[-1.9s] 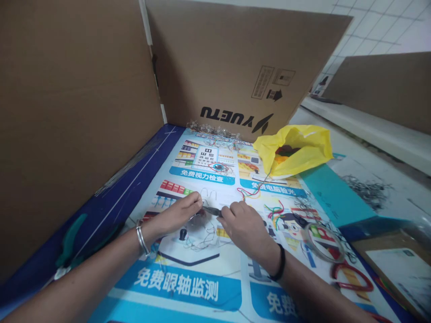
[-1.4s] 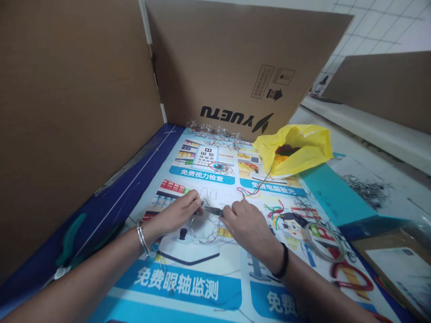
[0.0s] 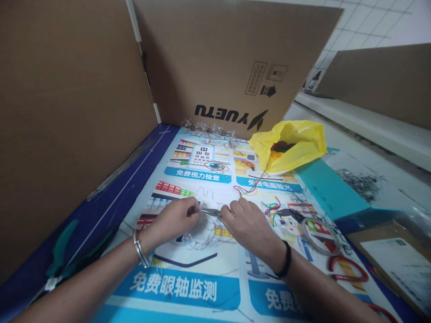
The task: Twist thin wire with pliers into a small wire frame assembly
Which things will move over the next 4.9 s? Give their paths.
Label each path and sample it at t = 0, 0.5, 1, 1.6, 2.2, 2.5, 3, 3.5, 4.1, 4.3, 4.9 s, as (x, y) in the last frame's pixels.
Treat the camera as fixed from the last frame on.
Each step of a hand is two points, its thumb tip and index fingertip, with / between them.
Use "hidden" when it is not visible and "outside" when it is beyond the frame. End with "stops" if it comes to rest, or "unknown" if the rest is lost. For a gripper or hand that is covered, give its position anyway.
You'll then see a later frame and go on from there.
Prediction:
left hand: (196, 214)/(197, 217) (201, 216)/(201, 220) (202, 220)/(201, 222) (201, 219)/(202, 224) (201, 220)/(201, 225) (198, 221)/(199, 223) stops

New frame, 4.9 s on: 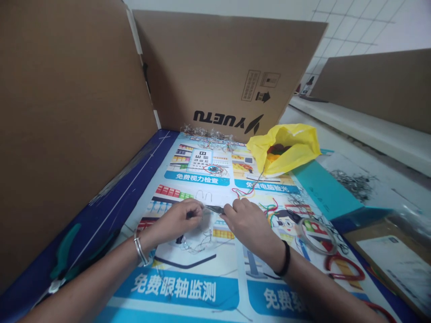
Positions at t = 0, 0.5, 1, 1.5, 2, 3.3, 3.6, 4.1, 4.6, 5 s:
needle-nose pliers with yellow-black handles: (218, 210) (221, 213) (221, 214) (220, 215) (220, 213) (215, 217) stops
round silver wire frame: (197, 233) (194, 235) (191, 240) (194, 238) (196, 236) stops
right hand: (224, 216)/(229, 214) (223, 218)/(228, 216) (222, 220)/(221, 215) (219, 221)/(219, 221) (218, 219)/(218, 222) (218, 223)/(222, 222) (217, 225)/(222, 223) (218, 225)/(223, 223) (219, 223)/(224, 221) (219, 222)/(223, 220)

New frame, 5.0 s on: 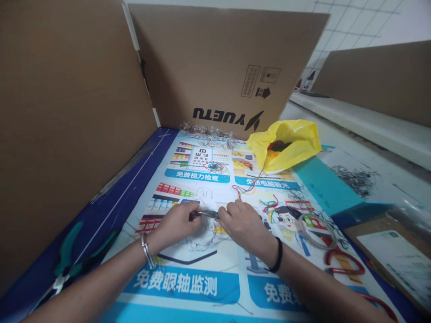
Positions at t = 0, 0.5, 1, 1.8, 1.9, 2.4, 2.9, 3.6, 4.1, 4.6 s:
right hand: (220, 218)/(224, 217) (225, 217)/(223, 214) (226, 217)/(225, 215) (224, 218)/(223, 215) (223, 219)/(222, 215) (223, 219)/(224, 215) (227, 215)/(223, 212) (226, 212)/(225, 211) (229, 212)/(230, 212) (223, 218)/(228, 217)

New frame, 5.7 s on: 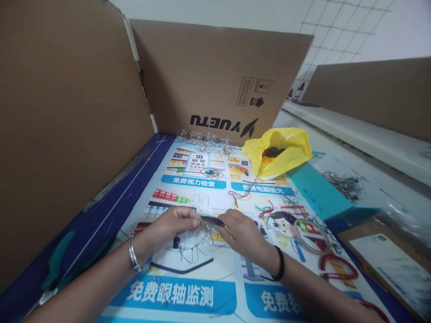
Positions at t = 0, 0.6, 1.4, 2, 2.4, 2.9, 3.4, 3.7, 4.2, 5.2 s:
round silver wire frame: (195, 242) (197, 246) (204, 250) (205, 250) (203, 242) (202, 239) (202, 239) (200, 239) (199, 242) (197, 245)
left hand: (200, 222)/(200, 228) (203, 226)/(203, 228) (209, 230)/(206, 236) (210, 227)/(206, 234) (203, 225)/(204, 230) (199, 223)/(202, 230) (195, 224)/(198, 227) (194, 227)/(197, 227) (195, 228)/(196, 228) (197, 229)/(196, 229)
right hand: (218, 227)/(220, 226) (220, 227)/(221, 226) (218, 226)/(220, 228) (215, 226)/(217, 234) (220, 223)/(220, 225) (218, 230)/(221, 229) (217, 230)/(221, 229) (215, 231)/(220, 231) (215, 233)/(220, 231) (217, 233)/(223, 227)

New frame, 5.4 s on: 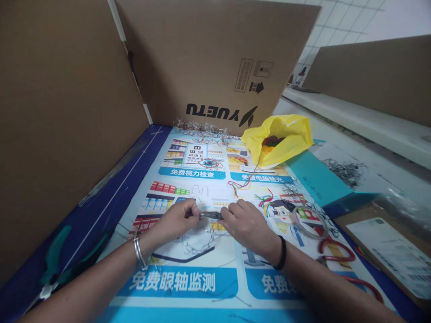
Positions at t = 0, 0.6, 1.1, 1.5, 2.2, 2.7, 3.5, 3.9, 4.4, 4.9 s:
left hand: (198, 217)/(195, 219) (203, 219)/(201, 220) (204, 217)/(203, 217) (201, 211)/(205, 205) (204, 212)/(200, 218) (202, 214)/(200, 219) (205, 211)/(205, 220) (203, 208)/(201, 217) (206, 212)/(202, 221) (195, 202)/(192, 202)

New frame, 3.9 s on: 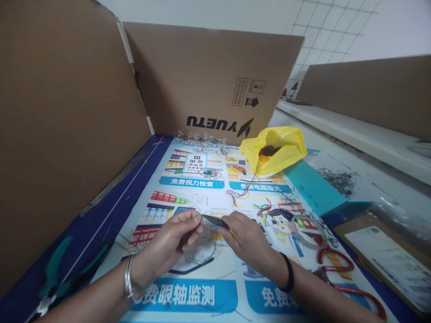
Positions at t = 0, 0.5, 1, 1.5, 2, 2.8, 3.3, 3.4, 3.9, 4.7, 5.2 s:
needle-nose pliers with yellow-black handles: (219, 223) (220, 223) (221, 225) (220, 228) (219, 231) (219, 232) (218, 232) (218, 233) (216, 234) (215, 230) (216, 229)
round silver wire frame: (200, 244) (202, 245) (200, 242) (201, 245) (203, 250) stops
left hand: (202, 217)/(200, 226) (204, 221)/(201, 230) (194, 212)/(192, 211) (202, 235)/(200, 224) (202, 233)/(200, 236) (199, 233)/(200, 240) (196, 234)/(202, 236) (196, 234)/(202, 236) (196, 236)/(200, 238) stops
right hand: (221, 230)/(221, 225) (221, 232)/(220, 229) (222, 232)/(224, 230) (223, 234)/(226, 233) (222, 236)/(226, 235) (222, 237)/(225, 235) (220, 239)/(224, 237) (219, 240)/(224, 237) (221, 238)/(223, 230) (226, 226)/(221, 222) (220, 235)/(223, 230)

